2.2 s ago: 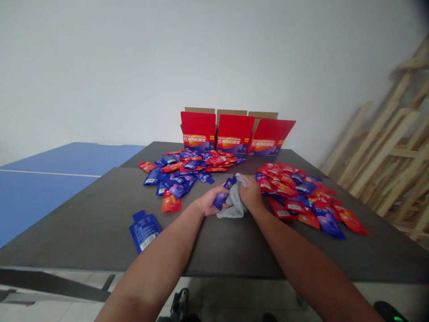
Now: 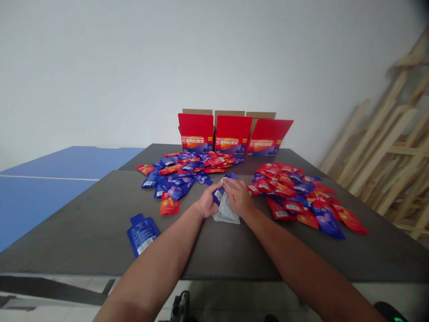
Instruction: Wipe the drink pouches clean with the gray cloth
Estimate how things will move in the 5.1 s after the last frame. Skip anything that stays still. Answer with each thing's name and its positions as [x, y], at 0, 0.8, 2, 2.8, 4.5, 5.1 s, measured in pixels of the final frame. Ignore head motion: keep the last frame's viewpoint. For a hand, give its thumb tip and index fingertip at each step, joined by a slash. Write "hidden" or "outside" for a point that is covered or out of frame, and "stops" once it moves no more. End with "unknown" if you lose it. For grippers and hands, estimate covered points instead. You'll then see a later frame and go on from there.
gray cloth: [227, 209] [230, 202] [229, 207] [234, 204] [234, 204] [230, 206]
blue drink pouch: [219, 193] [217, 185] [220, 184] [266, 171] [284, 171] [284, 171]
red drink pouch: hidden hidden hidden hidden [219, 165] [220, 187]
left hand: [223, 186]/[231, 185] [215, 189]/[221, 174] [219, 186]/[222, 175] [221, 179]/[227, 180] [230, 189]/[232, 186] [219, 182]/[223, 177]
right hand: [227, 190]/[221, 182] [235, 185]/[231, 177] [230, 191]/[230, 176] [269, 173]/[264, 167] [214, 170]/[215, 166] [237, 191]/[234, 181]

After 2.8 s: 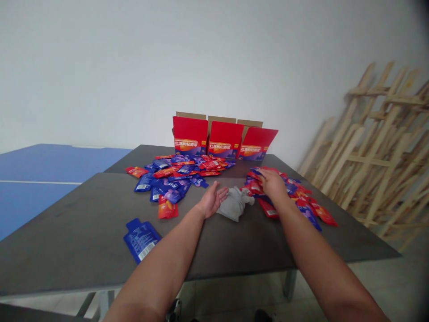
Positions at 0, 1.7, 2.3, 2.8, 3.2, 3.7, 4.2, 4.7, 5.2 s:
gray cloth: [234, 204] [234, 204] [227, 207] [228, 204] [227, 216] [232, 209] [235, 204] [227, 215] [232, 207]
blue drink pouch: [258, 174] [272, 175] stops
red drink pouch: hidden [213, 169] [216, 190] [207, 187] [213, 190] [220, 198] [218, 194] [218, 196] [221, 199]
left hand: [217, 182]/[221, 183] [226, 192]/[227, 189] [215, 185]/[219, 180] [203, 178]/[213, 178] [212, 182]/[221, 180] [222, 200]/[227, 185] [216, 195]/[224, 182] [218, 183]/[228, 187] [222, 205]/[230, 184]
right hand: [260, 177]/[255, 171] [209, 173]/[209, 170] [232, 193]/[229, 184] [230, 197]/[228, 186] [220, 209]/[213, 206] [228, 193]/[223, 189] [235, 188]/[231, 183] [221, 200]/[214, 197] [233, 188]/[230, 184]

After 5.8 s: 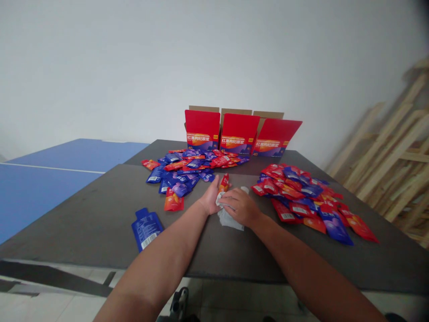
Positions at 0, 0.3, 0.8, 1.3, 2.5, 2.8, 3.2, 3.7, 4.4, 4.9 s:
gray cloth: [230, 216] [232, 211] [238, 205] [236, 205] [242, 203] [234, 215] [236, 210] [239, 206] [231, 216] [236, 208]
red drink pouch: [224, 186] [226, 195] [229, 197] [217, 181] [232, 194] [225, 187] [229, 197] [229, 199] [225, 188] [227, 201]
left hand: [219, 176]/[231, 188] [228, 177]/[242, 186] [235, 197]/[243, 184] [216, 176]/[218, 173] [235, 191]/[239, 183] [223, 177]/[234, 185] [231, 181]/[242, 192] [239, 195]/[244, 189] [226, 179]/[234, 192] [239, 189]/[246, 195]
right hand: [223, 206]/[217, 204] [231, 193]/[227, 189] [246, 182]/[244, 179] [242, 185]/[239, 182] [249, 182]/[244, 178] [229, 204]/[221, 202] [232, 193]/[227, 190] [242, 184]/[240, 181] [223, 204]/[218, 201] [242, 184]/[241, 181]

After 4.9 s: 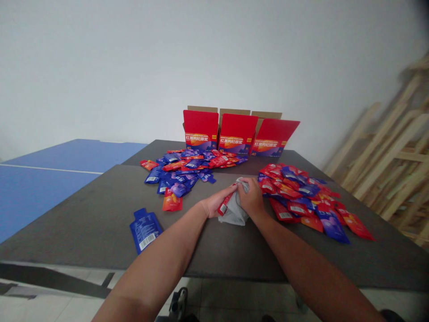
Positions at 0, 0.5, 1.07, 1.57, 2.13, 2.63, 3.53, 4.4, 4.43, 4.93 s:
gray cloth: [234, 207] [232, 208] [232, 208] [232, 208] [232, 208] [232, 208] [233, 206] [231, 209] [231, 209] [240, 200]
red drink pouch: [225, 201] [219, 186] [245, 175] [244, 180] [248, 179] [252, 178] stops
red drink pouch: hidden hidden hidden hidden [233, 161] [228, 167] [214, 185] [227, 182] [227, 182] [227, 189]
left hand: [237, 189]/[244, 195] [219, 181]/[227, 180] [225, 178]/[232, 179] [234, 183]/[235, 181] [237, 189]/[237, 182] [230, 182]/[234, 181] [209, 172]/[220, 172] [225, 179]/[236, 182] stops
right hand: [241, 184]/[240, 181] [234, 196]/[230, 181] [251, 180]/[249, 169] [247, 177]/[247, 177] [231, 158]/[233, 160] unknown

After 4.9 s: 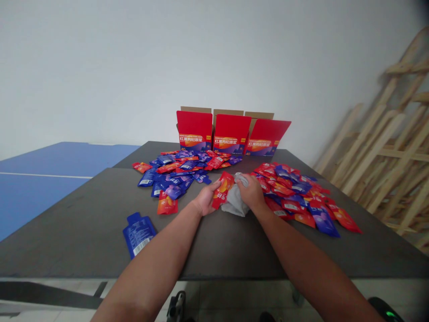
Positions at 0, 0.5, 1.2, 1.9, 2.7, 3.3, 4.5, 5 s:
gray cloth: [235, 200] [223, 212] [231, 202] [229, 202] [228, 215] [233, 200] [226, 205] [222, 211]
red drink pouch: [223, 190] [219, 188] [218, 193] [217, 197] [217, 186] [219, 195] [216, 198] [213, 192]
right hand: [238, 180]/[237, 175] [217, 198]/[215, 191] [232, 183]/[233, 179] [234, 180]/[236, 179] [222, 205]/[216, 200] [234, 183]/[233, 179] [228, 185]/[228, 182] [218, 196]/[218, 190]

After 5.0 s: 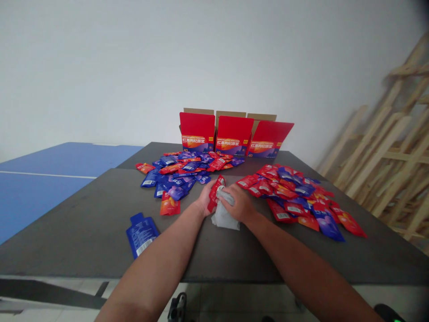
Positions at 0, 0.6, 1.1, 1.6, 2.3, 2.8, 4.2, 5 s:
gray cloth: [225, 213] [226, 209] [232, 208] [231, 208] [231, 209] [232, 205] [234, 202] [234, 202]
red drink pouch: [215, 193] [216, 202] [218, 201] [224, 179] [216, 182] [223, 194] [277, 172] hidden
left hand: [218, 181]/[225, 187] [229, 186]/[235, 192] [228, 187]/[230, 194] [211, 173]/[227, 177] [216, 177]/[217, 182] [229, 186]/[230, 190] [228, 183]/[223, 177] [232, 189]/[228, 180]
right hand: [221, 198]/[220, 192] [226, 190]/[227, 185] [231, 188]/[232, 181] unknown

